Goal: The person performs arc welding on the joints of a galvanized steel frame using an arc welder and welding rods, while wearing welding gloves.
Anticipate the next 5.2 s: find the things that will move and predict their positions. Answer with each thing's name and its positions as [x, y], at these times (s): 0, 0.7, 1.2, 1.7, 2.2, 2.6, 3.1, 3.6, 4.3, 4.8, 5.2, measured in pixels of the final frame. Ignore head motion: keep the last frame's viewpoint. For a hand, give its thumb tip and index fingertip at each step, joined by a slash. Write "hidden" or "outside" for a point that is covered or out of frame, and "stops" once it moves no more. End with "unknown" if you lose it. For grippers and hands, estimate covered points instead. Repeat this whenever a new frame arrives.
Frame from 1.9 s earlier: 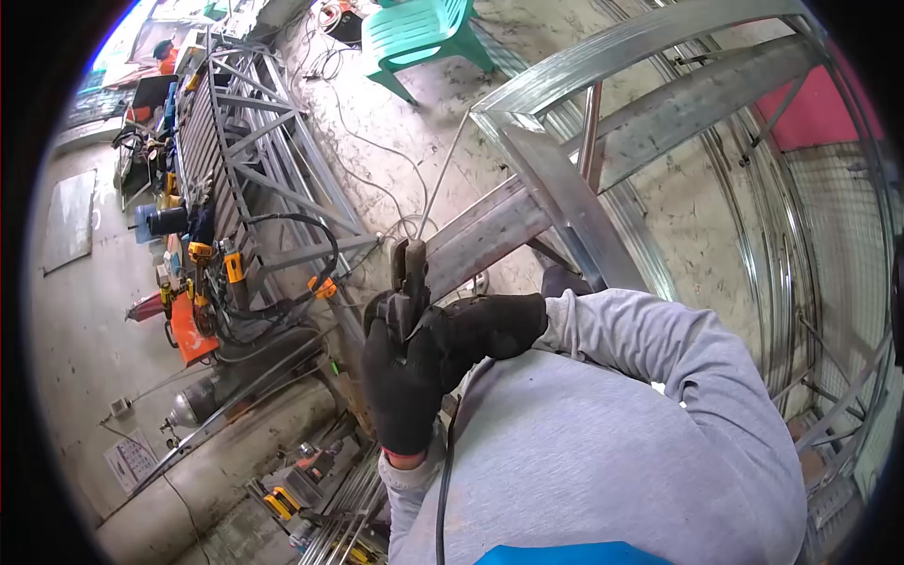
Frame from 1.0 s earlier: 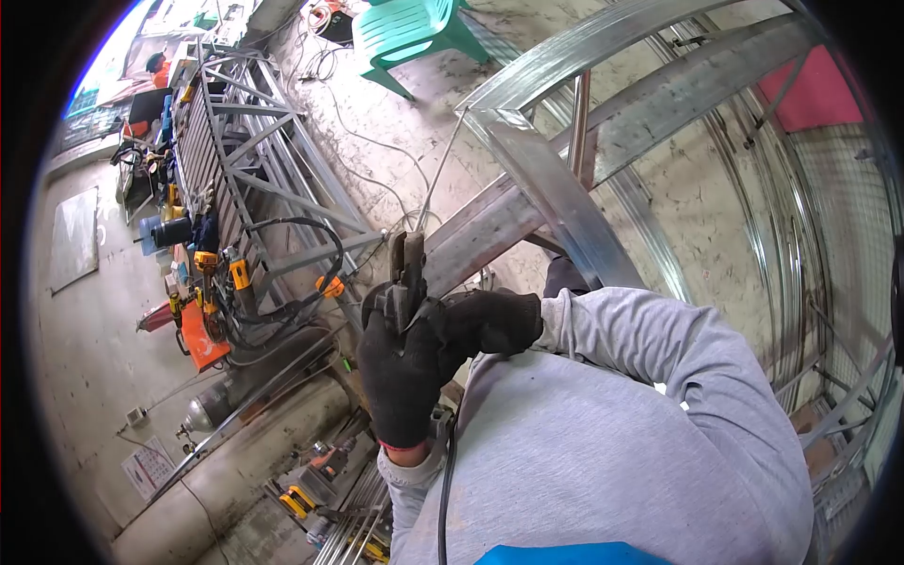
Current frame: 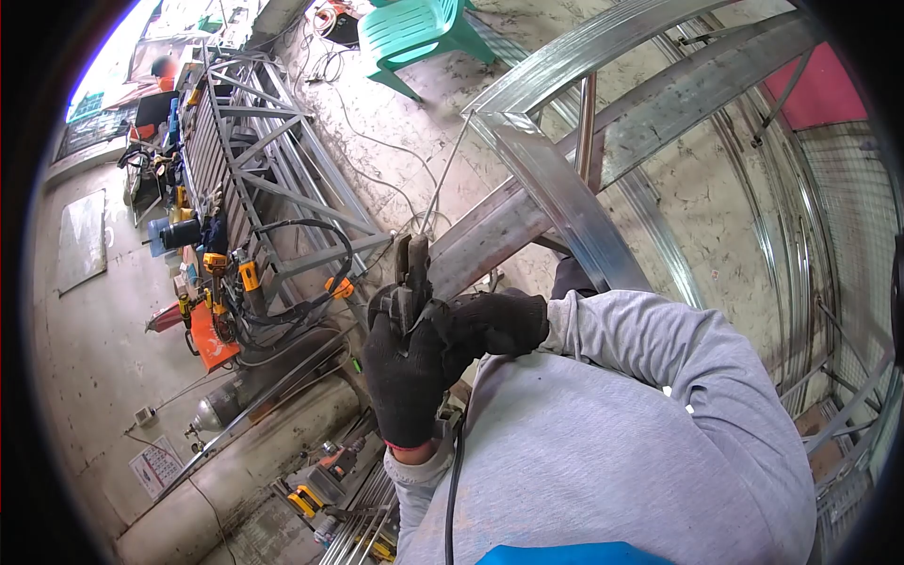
welding electrode holder with rod: [411, 277] [413, 277] [396, 293] [412, 290] [415, 282] [416, 283] [418, 286] [439, 286] stops
left hand: [429, 314]/[424, 307] [434, 322]/[423, 306] [423, 321]/[414, 304] [439, 331]/[435, 321] [429, 319]/[427, 312] [429, 317]/[428, 310] [427, 322]/[429, 306] [448, 329]/[448, 307] [445, 321]/[443, 301] [448, 327]/[438, 315] [455, 323]/[442, 311]
right hand: [465, 340]/[432, 346] [468, 348]/[433, 345] [455, 341]/[432, 352] [449, 359]/[438, 349] [449, 325]/[429, 350] [449, 331]/[430, 353] [455, 335]/[430, 350] [457, 338]/[453, 355] [454, 334]/[433, 351] [456, 335]/[434, 347] [457, 338]/[444, 353]

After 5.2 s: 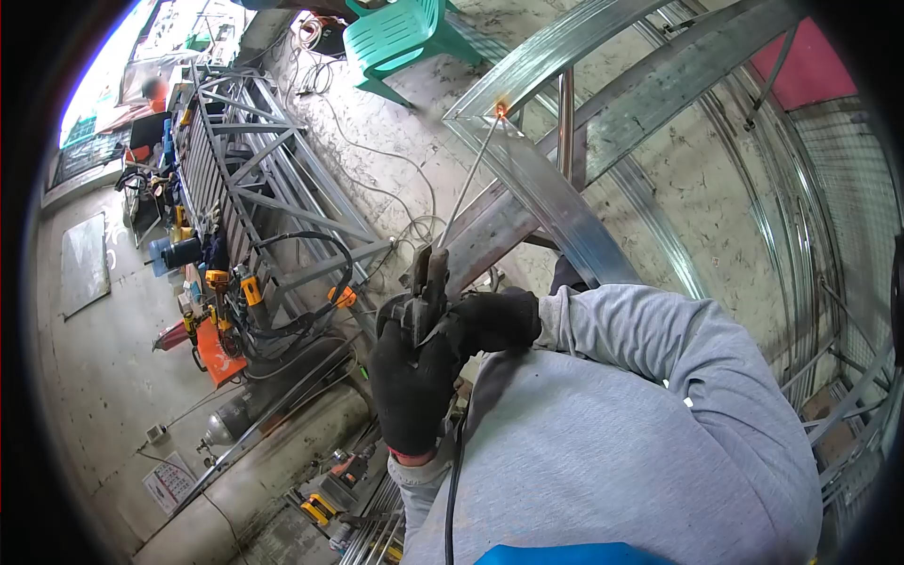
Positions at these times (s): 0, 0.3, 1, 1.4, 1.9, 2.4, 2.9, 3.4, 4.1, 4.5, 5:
welding electrode holder with rod: [427, 290] [428, 288] [401, 296] [407, 291] [410, 287] [412, 289] [419, 289] [397, 299] [344, 346] [343, 399] [370, 393]
black welding cable: hidden hidden hidden hidden hidden hidden hidden hidden [432, 363] [399, 369] [389, 351]
left hand: [445, 324]/[433, 313] [444, 325]/[436, 309] [419, 325]/[414, 310] [422, 324]/[416, 315] [422, 324]/[418, 313] [423, 321]/[413, 298] [431, 329]/[422, 315] [412, 332]/[402, 313] [371, 353]/[367, 342] [356, 398]/[347, 382] [375, 398]/[374, 383]
right hand: [450, 339]/[440, 355] [451, 355]/[440, 362] [429, 335]/[408, 341] [437, 325]/[415, 347] [453, 354]/[430, 349] [442, 334]/[418, 345] [444, 328]/[421, 347] [428, 327]/[408, 342] [467, 343]/[461, 326] [432, 342]/[413, 330] [410, 297]/[400, 273]

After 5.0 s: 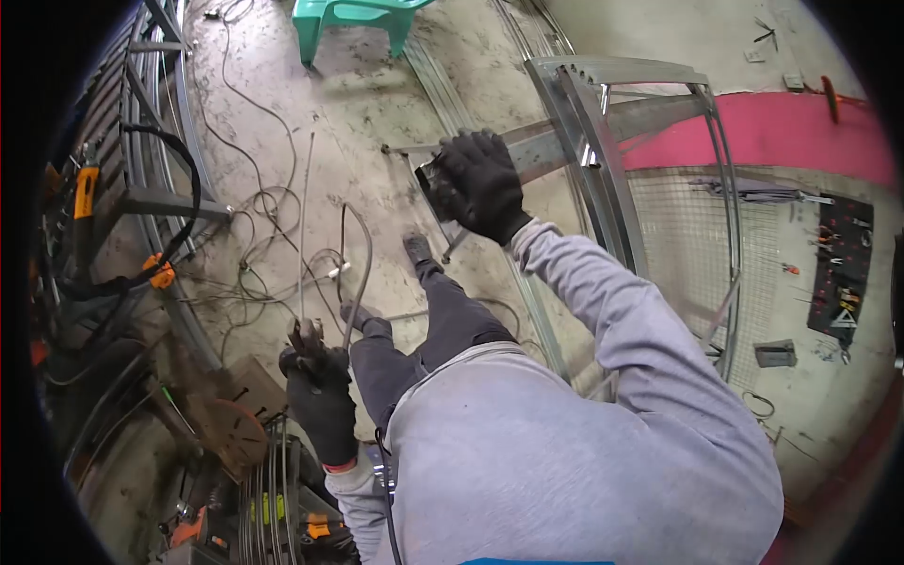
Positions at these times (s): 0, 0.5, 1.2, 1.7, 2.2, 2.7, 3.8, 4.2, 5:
welding electrode holder with rod: [309, 350] [198, 338] outside outside hidden hidden hidden outside [700, 27]
black welding cable: [364, 268] [244, 297] [425, 78] [342, 109] [290, 77] [295, 74] [608, 31] [650, 13] hidden
left hand: [328, 354]/[312, 333] [224, 346]/[215, 342] outside outside unknown
right hand: [441, 185]/[445, 151] [444, 174]/[441, 138] [415, 176]/[430, 121] [364, 111]/[376, 108] [374, 145]/[376, 151] [381, 333]/[379, 332] [669, 134]/[669, 140] [694, 75]/[702, 82] [694, 29]/[691, 18]

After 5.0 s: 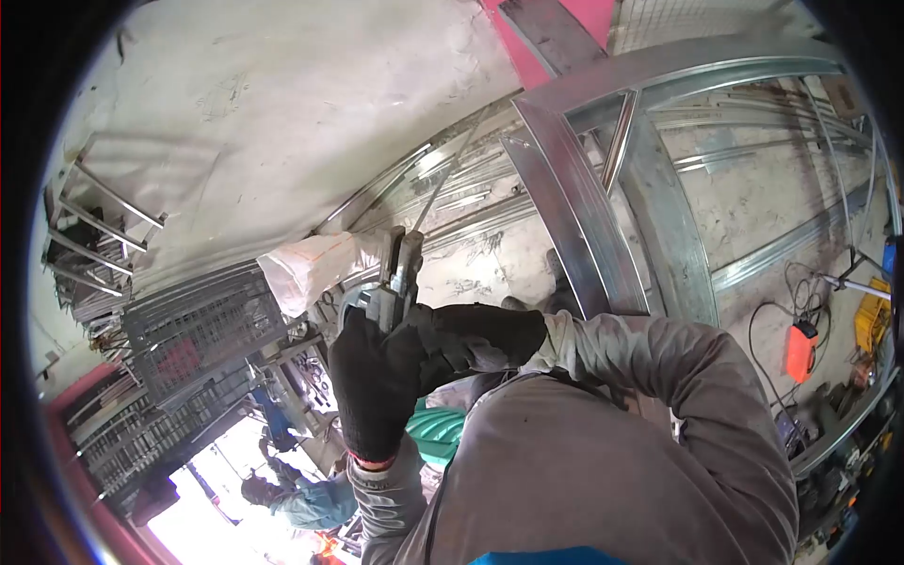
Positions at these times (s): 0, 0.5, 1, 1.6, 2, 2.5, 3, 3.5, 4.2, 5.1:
welding electrode holder with rod: [394, 278] [408, 257] [407, 257] [408, 257] [415, 250] [405, 260] [412, 259] [416, 254] [421, 261] [427, 256]
left hand: [405, 319]/[395, 309] [407, 306]/[392, 294] [420, 313]/[388, 287] [437, 309]/[406, 312] [437, 290]/[418, 280] [422, 314]/[389, 291] [438, 307]/[406, 311] [434, 290]/[417, 279] [431, 325]/[398, 309] [436, 299]/[425, 296]
right hand: [457, 335]/[410, 341] [447, 313]/[411, 326] [443, 310]/[408, 319] [445, 317]/[413, 326] [452, 311]/[410, 330] [439, 311]/[407, 319] [442, 311]/[408, 323] [459, 314]/[420, 327] [448, 299]/[408, 327] [447, 307]/[417, 322]

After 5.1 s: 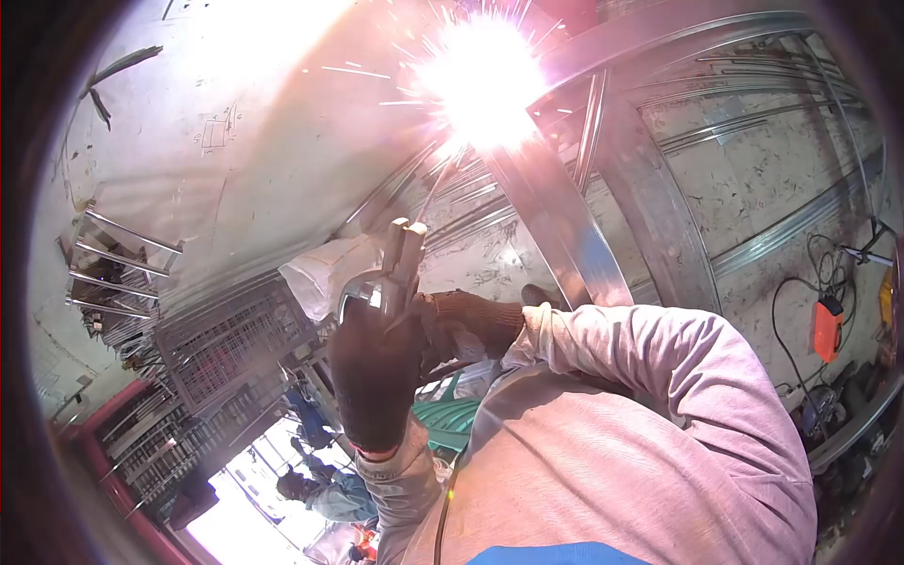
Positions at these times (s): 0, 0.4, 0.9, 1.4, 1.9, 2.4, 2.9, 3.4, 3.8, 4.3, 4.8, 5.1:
welding electrode holder with rod: [400, 270] [393, 275] [403, 273] [408, 270] [403, 276] [417, 277] [418, 272] [419, 273] [407, 280] [411, 276] stops
left hand: [405, 310]/[398, 308] [405, 328]/[384, 312] [417, 336]/[390, 309] [415, 312]/[405, 311] [418, 338]/[395, 319] [442, 329]/[407, 335] [441, 329]/[410, 333] [426, 317]/[415, 295] [421, 328]/[402, 338] [427, 341]/[397, 308] [422, 334]/[391, 299] [423, 333]/[389, 297]
right hand: [425, 314]/[400, 329] [417, 311]/[393, 331] [421, 312]/[388, 332] [420, 335]/[399, 337] [426, 313]/[398, 327] [434, 331]/[406, 341] [420, 321]/[397, 336] [421, 310]/[400, 323] [414, 345]/[388, 335] [416, 315]/[392, 331] stops

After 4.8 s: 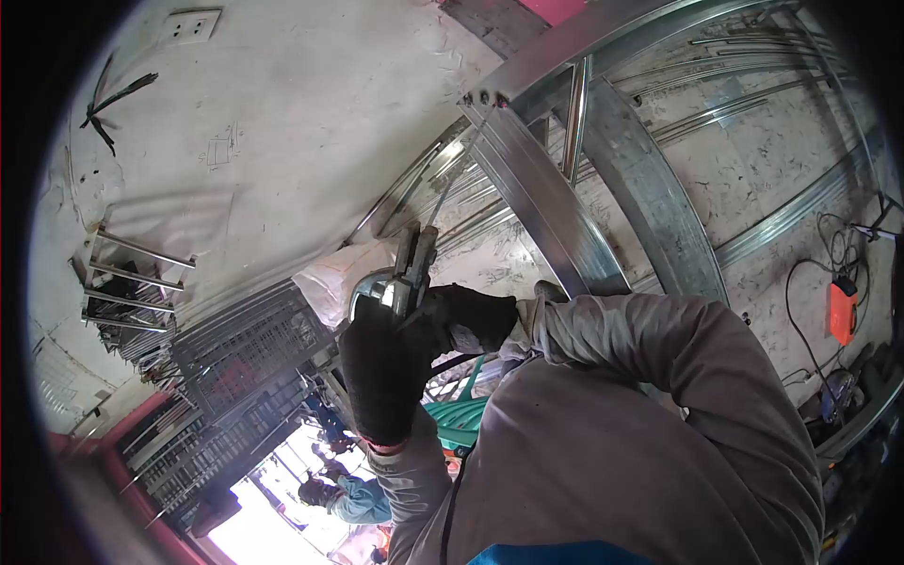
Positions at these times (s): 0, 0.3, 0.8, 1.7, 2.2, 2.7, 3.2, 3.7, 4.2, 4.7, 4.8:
welding electrode holder with rod: [410, 271] [410, 271] [398, 272] [398, 269] [389, 265] [375, 273] [397, 269] [400, 267] [380, 273] [394, 267] [395, 267]
left hand: [420, 330]/[390, 297] [422, 328]/[388, 295] [412, 316]/[386, 296] [407, 316]/[396, 305] [412, 318]/[405, 310] [385, 316]/[381, 300] [408, 329]/[387, 293] [419, 315]/[404, 318] [396, 319]/[383, 298] [398, 320]/[388, 303] [398, 321]/[391, 303]

